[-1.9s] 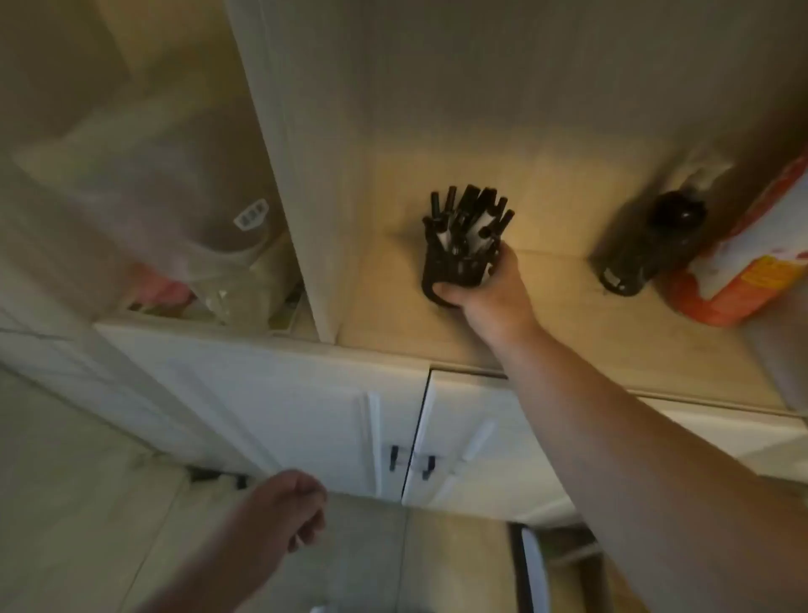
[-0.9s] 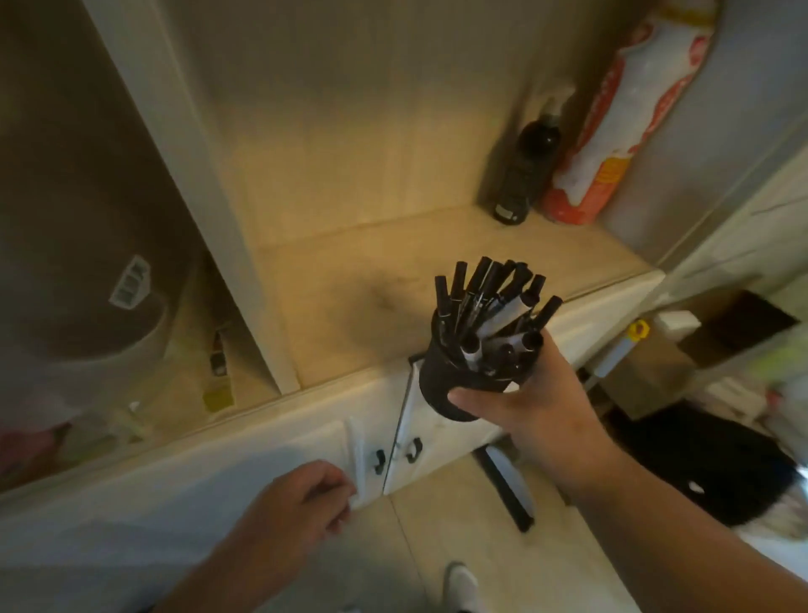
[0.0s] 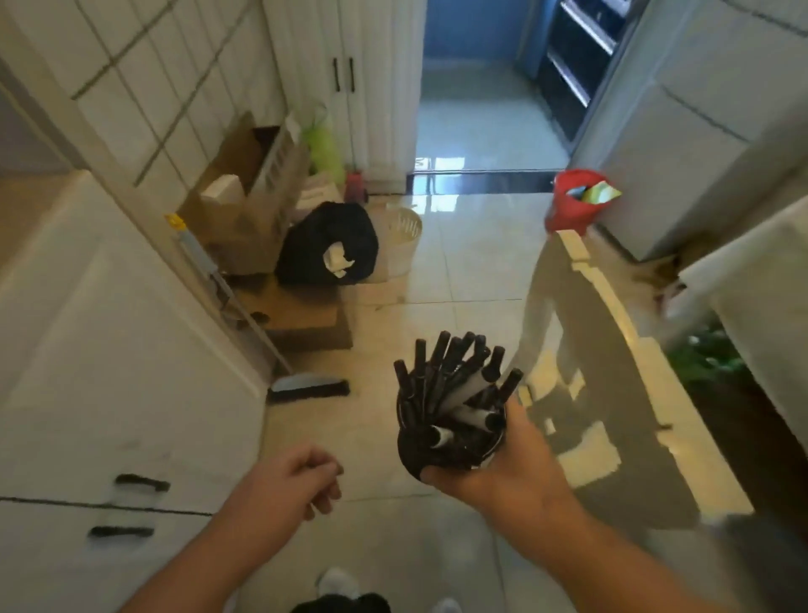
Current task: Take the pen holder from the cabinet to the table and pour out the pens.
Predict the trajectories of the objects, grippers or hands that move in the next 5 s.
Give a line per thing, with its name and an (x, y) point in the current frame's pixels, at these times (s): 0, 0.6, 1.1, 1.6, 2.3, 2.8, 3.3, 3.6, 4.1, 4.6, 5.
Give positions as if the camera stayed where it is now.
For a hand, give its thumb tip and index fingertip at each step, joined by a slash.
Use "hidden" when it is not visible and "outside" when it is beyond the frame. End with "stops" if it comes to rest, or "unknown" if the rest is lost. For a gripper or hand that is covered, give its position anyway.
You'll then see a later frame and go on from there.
black mesh pen holder: (447, 436) outside outside outside outside outside outside outside outside outside outside
bunch of black and white pens: (454, 386) (718, 604) outside outside outside outside outside outside outside outside outside
left hand: (330, 472)/(340, 482) (500, 522)/(496, 537) outside outside outside outside outside outside outside outside outside
right hand: (423, 473)/(441, 391) outside/(708, 611) outside outside outside outside outside outside outside outside outside

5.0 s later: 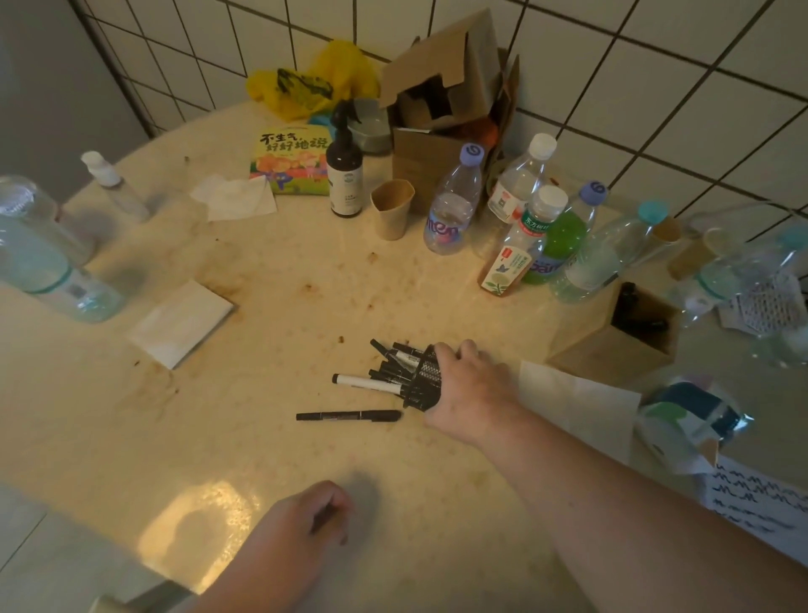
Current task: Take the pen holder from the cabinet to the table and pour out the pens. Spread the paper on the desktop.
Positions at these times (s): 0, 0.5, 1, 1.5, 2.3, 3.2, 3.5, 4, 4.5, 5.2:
black mesh pen holder: (433, 380) (446, 384) (469, 394) (499, 411) (530, 429) stops
white marker with black cap: (371, 384) (372, 388) (374, 391) (370, 406) stops
left hand: (344, 517)/(356, 519) (338, 516)/(345, 528) (346, 512)/(357, 521) (358, 506)/(370, 514) (376, 494)/(388, 502) (423, 500)/(434, 513) (475, 572)/(492, 591) outside outside outside
right hand: (426, 409)/(435, 356) (436, 409)/(447, 357) (461, 419)/(469, 366) (492, 431)/(494, 378) (507, 455)/(554, 396) (558, 561)/(570, 541) outside outside outside outside

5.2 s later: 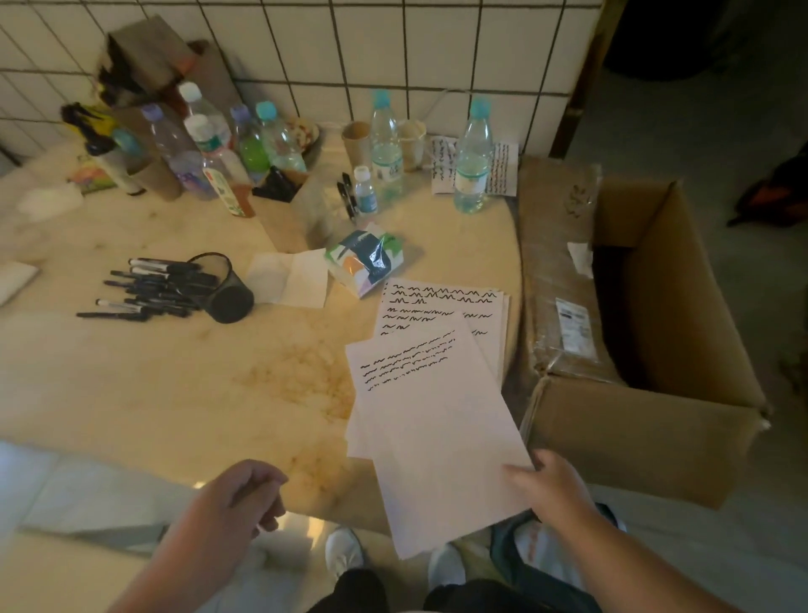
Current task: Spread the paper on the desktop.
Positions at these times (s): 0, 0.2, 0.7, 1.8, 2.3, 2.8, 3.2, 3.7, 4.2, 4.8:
white paper sheet with scribbled lines: (439, 430) (433, 419) (314, 396) (188, 316) (140, 320) (110, 293) (88, 267) (67, 342) (43, 407) (98, 369)
left hand: (268, 492)/(284, 494) (259, 493)/(277, 491) (143, 510)/(150, 514) (20, 402)/(23, 403) (13, 324)/(12, 325) (21, 250)/(39, 260) (60, 246)/(73, 252) (24, 309)/(36, 309) (6, 369)/(20, 344) (56, 333)/(67, 322)
right hand: (503, 466)/(516, 466) (506, 458)/(502, 457) (377, 457)/(374, 454) (230, 367)/(225, 358) (160, 359)/(160, 349) (109, 338)/(114, 329) (95, 293)/(96, 273) (97, 334)/(118, 292) (79, 415)/(57, 405) (125, 369)/(124, 357)

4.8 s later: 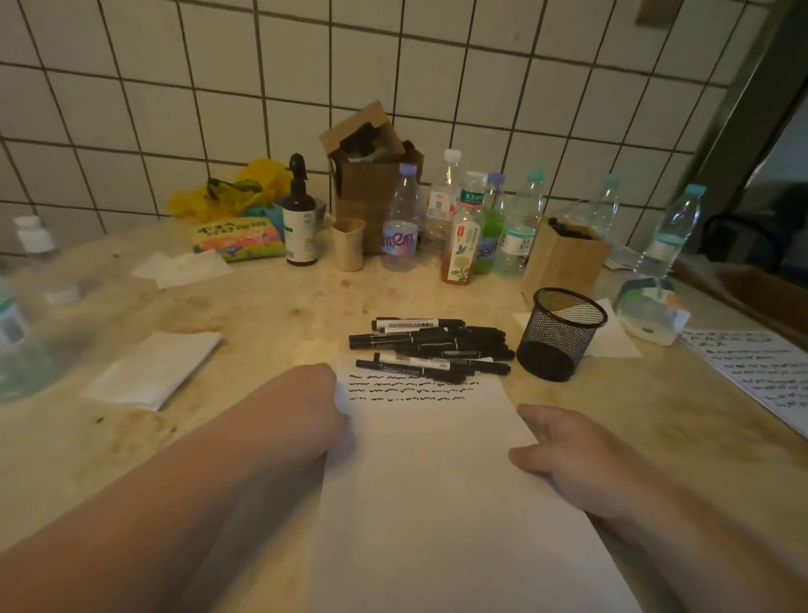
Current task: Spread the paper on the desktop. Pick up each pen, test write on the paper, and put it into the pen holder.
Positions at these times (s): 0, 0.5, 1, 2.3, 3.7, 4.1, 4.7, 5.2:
white paper sheet with scribbled lines: (436, 468) (436, 445) (425, 444) stops
slim black pen: (410, 370) (410, 370) (407, 366) (448, 367) (422, 377) (437, 361) (435, 349) (418, 348)
left hand: (336, 416)/(333, 400) (363, 408)/(359, 391) (369, 377)/(365, 378) (368, 372)/(369, 409) (352, 370)/(353, 379) (354, 363)/(354, 373) (365, 348)/(368, 351) (370, 357)/(366, 353)
right hand: (511, 450)/(503, 430) (488, 398)/(480, 377) (421, 369)/(426, 368) (453, 347)/(440, 362) (413, 370)/(401, 385) (432, 347)/(419, 359) (435, 335)/(420, 343) (435, 334)/(417, 340)

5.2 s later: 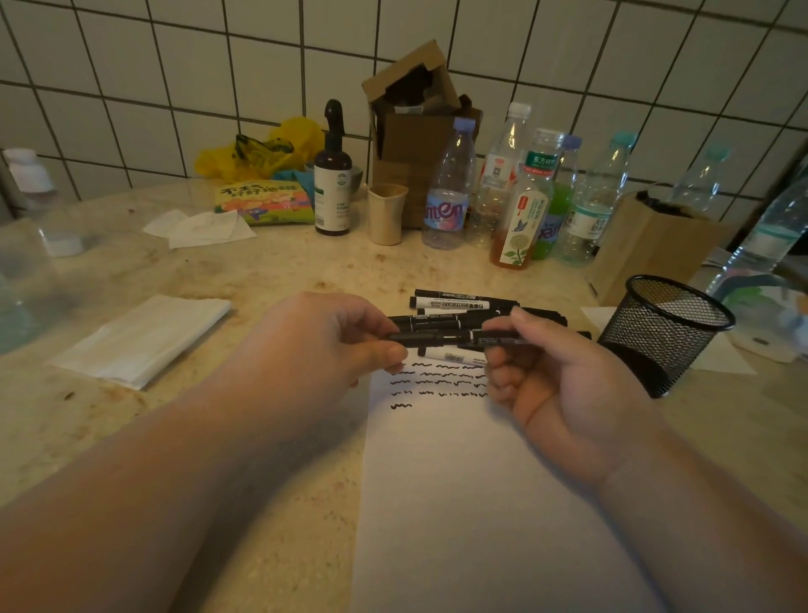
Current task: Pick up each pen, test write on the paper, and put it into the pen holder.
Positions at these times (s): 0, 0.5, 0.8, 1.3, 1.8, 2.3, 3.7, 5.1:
slim black pen: (486, 337) (484, 338) (488, 339) (485, 344) (766, 215) (684, 291) (671, 320) (671, 320)
white marker with black cap: (454, 356) (454, 356) (454, 356) (454, 356) (454, 356) (454, 356) (482, 354) (519, 349)
left hand: (412, 345)/(407, 339) (420, 353)/(411, 358) (420, 349)/(409, 365) (409, 369)/(404, 387) (399, 363)/(395, 375) (394, 361)/(391, 377) (391, 362)/(392, 376) (440, 359)/(433, 403)
right hand: (505, 321)/(478, 327) (504, 328)/(480, 333) (504, 330)/(484, 327) (498, 334)/(476, 333) (760, 200)/(723, 229) (653, 274)/(661, 300) (472, 357)/(468, 362) (483, 346)/(462, 353)

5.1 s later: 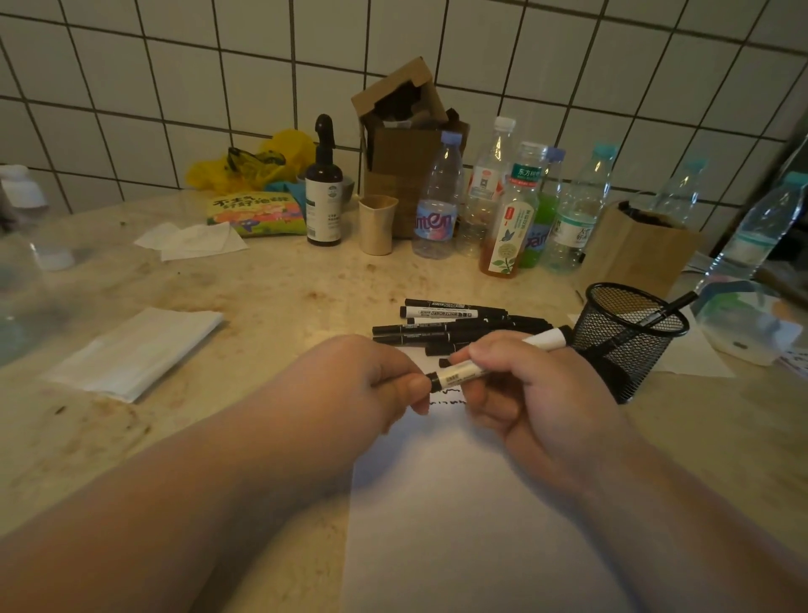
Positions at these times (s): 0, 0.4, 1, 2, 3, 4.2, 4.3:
white marker with black cap: (495, 360) (522, 349) (499, 367) (475, 380) (510, 346) (476, 360) (476, 361)
left hand: (427, 369)/(421, 411) (409, 371)/(406, 390) (389, 356)/(394, 358) (386, 357)/(381, 389) (402, 360)/(411, 352) (397, 341)/(386, 398) (397, 347)/(386, 403)
right hand: (468, 356)/(448, 362) (496, 334)/(490, 353) (474, 353)/(461, 375) (443, 376)/(436, 395) (491, 337)/(474, 335) (480, 350)/(453, 355) (480, 349)/(455, 356)

